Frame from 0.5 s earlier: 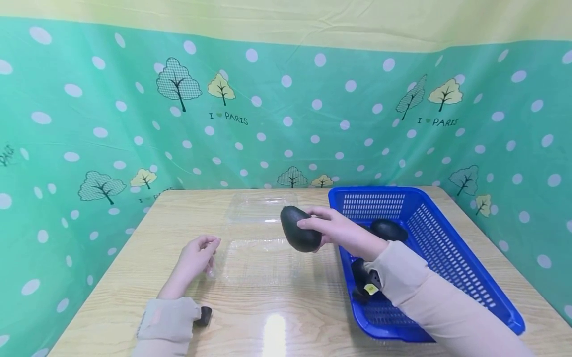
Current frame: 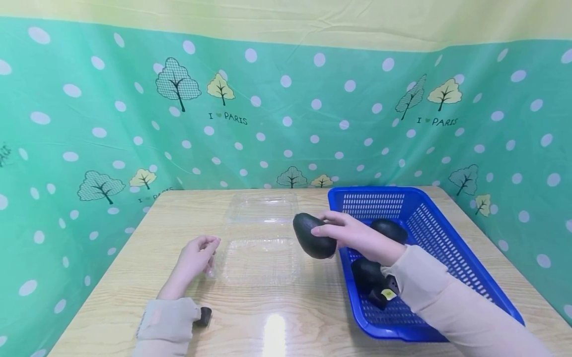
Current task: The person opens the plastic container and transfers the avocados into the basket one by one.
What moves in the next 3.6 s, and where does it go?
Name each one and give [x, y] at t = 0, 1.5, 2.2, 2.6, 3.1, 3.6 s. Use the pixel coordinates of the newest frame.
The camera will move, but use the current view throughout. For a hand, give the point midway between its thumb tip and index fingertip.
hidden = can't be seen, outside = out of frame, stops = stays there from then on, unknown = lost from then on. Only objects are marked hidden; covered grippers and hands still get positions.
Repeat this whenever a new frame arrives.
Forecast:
dark green avocado: [315, 236] [369, 265] [382, 288] [384, 296] [384, 302] [383, 304]
left hand: [214, 241] [213, 241] [214, 241] [210, 241] [206, 237] [198, 223]
right hand: [309, 231] [364, 261] [379, 288] [378, 297] [377, 303] [376, 305]

